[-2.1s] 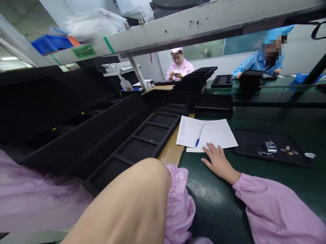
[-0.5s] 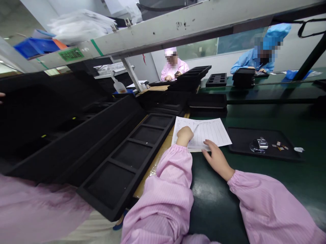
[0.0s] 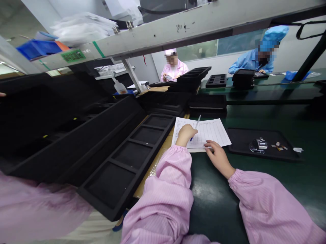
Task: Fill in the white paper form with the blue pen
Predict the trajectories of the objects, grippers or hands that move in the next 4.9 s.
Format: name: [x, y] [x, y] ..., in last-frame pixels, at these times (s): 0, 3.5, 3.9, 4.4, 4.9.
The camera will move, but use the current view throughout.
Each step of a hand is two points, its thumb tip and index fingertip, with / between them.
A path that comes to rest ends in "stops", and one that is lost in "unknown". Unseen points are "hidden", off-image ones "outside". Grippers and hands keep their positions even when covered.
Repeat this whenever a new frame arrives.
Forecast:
blue ballpoint pen: [196, 127] [213, 141] [221, 134] stops
left hand: [197, 132]/[193, 135] [212, 148]/[210, 147] [214, 148]/[212, 146] [213, 146]/[211, 142] [213, 145]/[212, 142]
right hand: [207, 148]/[204, 147] [213, 145]/[215, 148] [213, 142]/[215, 144] [215, 140]/[215, 140] [216, 140]/[216, 140]

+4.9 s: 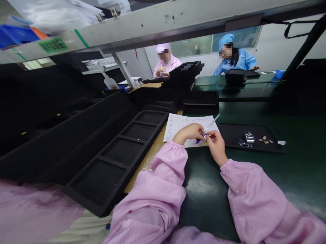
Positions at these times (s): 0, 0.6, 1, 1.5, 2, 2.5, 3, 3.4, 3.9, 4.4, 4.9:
blue ballpoint pen: [208, 128] [215, 128] [217, 129] [216, 129] [217, 130] [218, 130] [217, 130] [216, 128] [218, 129] [219, 133] [218, 132]
left hand: [203, 141]/[203, 137] [202, 139]/[204, 137] [203, 140]/[205, 137] [201, 141]/[209, 137] [199, 136]/[209, 137] [198, 136]/[208, 138] [199, 138]/[207, 140] [199, 137]/[208, 137] [198, 137]/[202, 140] [201, 138]/[200, 134] [200, 137]/[202, 135]
right hand: [207, 136]/[207, 136] [207, 138]/[208, 138] [207, 139]/[209, 139] [208, 138]/[210, 138] [207, 138]/[210, 138] [207, 138]/[210, 138] [207, 138]/[210, 138] [207, 137]/[209, 137] [212, 132]/[210, 133] stops

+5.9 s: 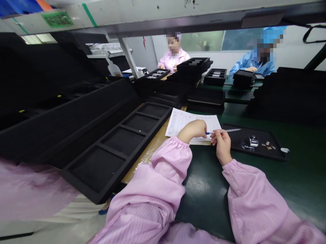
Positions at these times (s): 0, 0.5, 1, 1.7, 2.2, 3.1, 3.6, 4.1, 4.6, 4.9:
blue ballpoint pen: [223, 131] [221, 131] [222, 133] [223, 132] [220, 128] [197, 120] [196, 130] [196, 131] [195, 132] [195, 133]
left hand: [205, 137]/[205, 135] [203, 134]/[203, 132] [203, 134]/[204, 132] [204, 137]/[205, 134] [204, 139]/[203, 136] [193, 129]/[190, 126] [196, 132]/[191, 126] unknown
right hand: [216, 129]/[215, 133] [216, 130]/[215, 131] [216, 130]/[216, 138] [217, 129]/[215, 140] [215, 131]/[214, 137] [213, 131]/[212, 136] [213, 131]/[211, 137] [207, 133]/[208, 139] [209, 134]/[209, 139] [209, 134]/[210, 139]

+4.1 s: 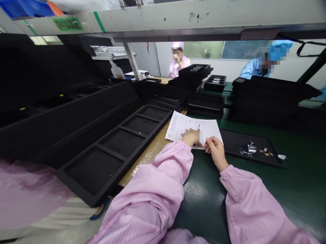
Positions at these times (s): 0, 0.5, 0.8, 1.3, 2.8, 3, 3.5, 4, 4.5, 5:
blue ballpoint pen: [195, 135] [195, 136] [194, 138] [195, 137] [196, 121] [196, 123] [199, 121] [209, 137] [215, 137] [217, 136]
right hand: [207, 138]/[207, 144] [209, 139]/[209, 144] [209, 139]/[209, 143] [202, 143]/[203, 146] [203, 143]/[203, 146] [203, 143]/[203, 146] [203, 143]/[203, 143] [209, 138]/[208, 138] [215, 137]/[211, 137] [216, 136]/[213, 137]

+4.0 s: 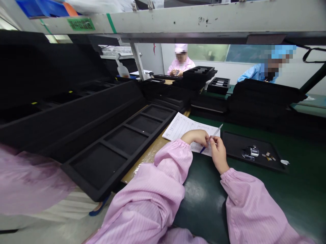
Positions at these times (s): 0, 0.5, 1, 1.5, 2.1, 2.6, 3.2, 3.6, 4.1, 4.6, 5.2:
blue ballpoint pen: [211, 138] [217, 139] [219, 138] [226, 140] [223, 141] [221, 140] [221, 140] [220, 139] [220, 139] [219, 138] [211, 137]
left hand: [207, 147]/[205, 146] [207, 146]/[209, 146] [208, 145]/[210, 144] [209, 145]/[211, 143] [206, 142]/[206, 144] [201, 141]/[202, 142] [203, 145]/[202, 145] [203, 146]/[202, 147] [203, 147]/[202, 147] [203, 148]/[200, 148] [208, 146]/[204, 147]
right hand: [211, 139]/[210, 140] [217, 139]/[213, 139] [219, 138]/[215, 139] [219, 136]/[219, 143] [217, 137]/[216, 143] [215, 138]/[215, 138] [216, 137]/[216, 144] [217, 138]/[215, 138] [216, 139]/[216, 138] [215, 138]/[215, 139] [212, 138]/[213, 141]

